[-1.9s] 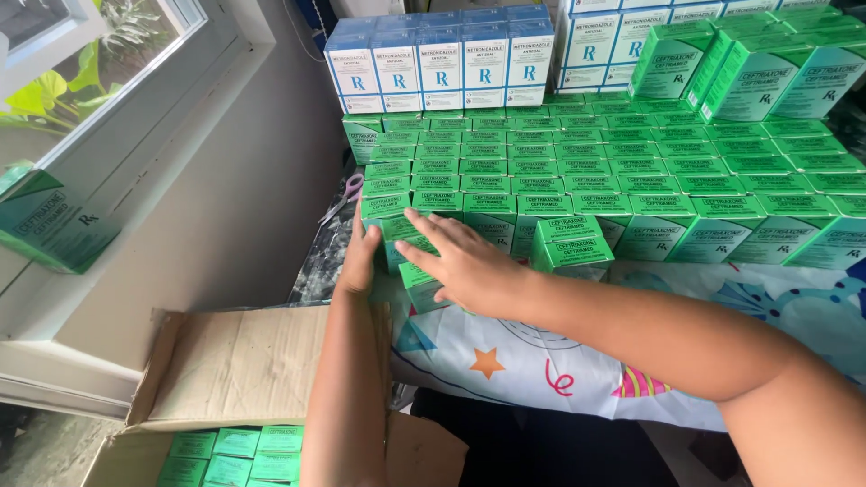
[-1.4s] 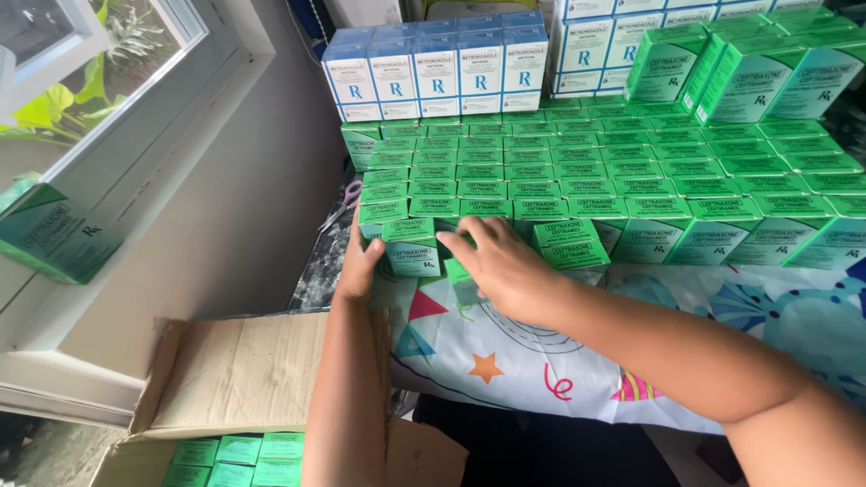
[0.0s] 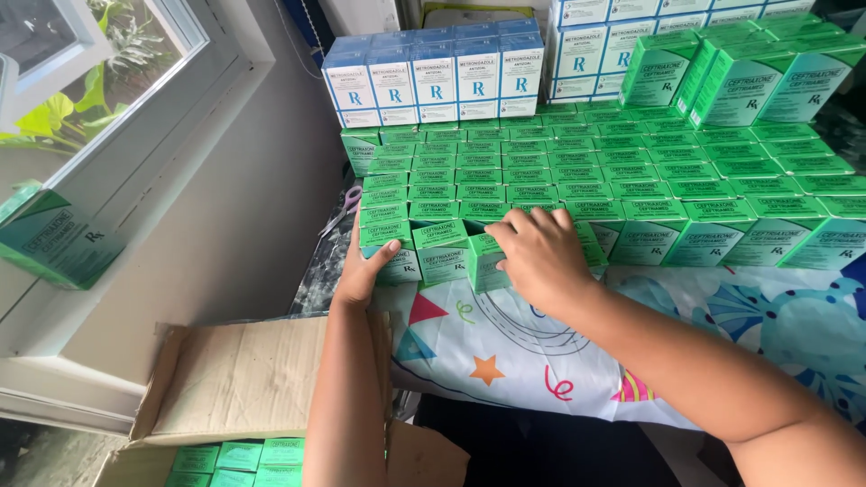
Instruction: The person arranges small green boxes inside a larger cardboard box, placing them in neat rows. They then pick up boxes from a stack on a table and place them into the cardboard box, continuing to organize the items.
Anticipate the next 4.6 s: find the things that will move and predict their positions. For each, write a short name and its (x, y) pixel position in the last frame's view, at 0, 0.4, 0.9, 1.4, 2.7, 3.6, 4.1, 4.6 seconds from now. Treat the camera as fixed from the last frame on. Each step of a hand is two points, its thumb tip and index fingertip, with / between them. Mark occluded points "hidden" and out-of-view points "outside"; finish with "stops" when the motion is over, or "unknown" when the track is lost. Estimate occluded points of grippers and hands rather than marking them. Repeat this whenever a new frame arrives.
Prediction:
green ceftriaxone box: (579, 237) (584, 242) (558, 246) stops
green ceftriaxone box: (594, 260) (599, 266) (611, 270) (616, 270) (607, 247) stops
bunch of green ceftriaxone boxes: (732, 80) (732, 80) (732, 80) (732, 80) (732, 80) (758, 90) (745, 87) (739, 98)
right hand: (501, 265)/(492, 230) (498, 264)/(493, 227) (585, 275)/(616, 211) (608, 288)/(613, 235) (649, 163)/(656, 133) (772, 107)/(754, 34) (763, 129)/(750, 32) (756, 131)/(747, 39)

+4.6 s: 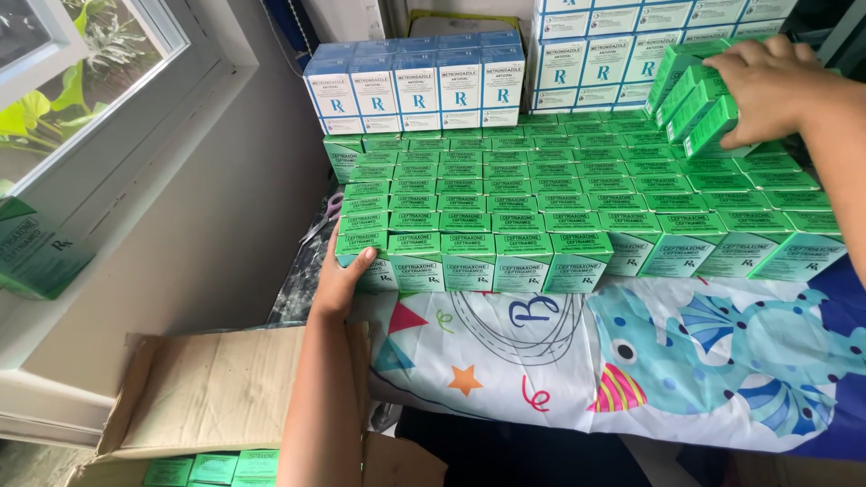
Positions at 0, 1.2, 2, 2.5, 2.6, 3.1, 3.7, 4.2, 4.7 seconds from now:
bunch of green ceftriaxone boxes: (706, 114) (632, 295) (684, 276) (698, 257) stops
green ceftriaxone box: (782, 143) (782, 143) (782, 143) (782, 143) (782, 143) (785, 137) (753, 101) (752, 90) outside
pair of green ceftriaxone boxes: (761, 74) (761, 74) (761, 74) (761, 74) (761, 74) (761, 74) (731, 74) (731, 71) outside
right hand: (723, 145)/(713, 58) (636, 331)/(610, 254) (700, 303)/(694, 248) (748, 272)/(755, 237) (749, 273)/(763, 237) (767, 163)/(804, 134) (756, 118)/(756, 13) (766, 124)/(771, 30) outside

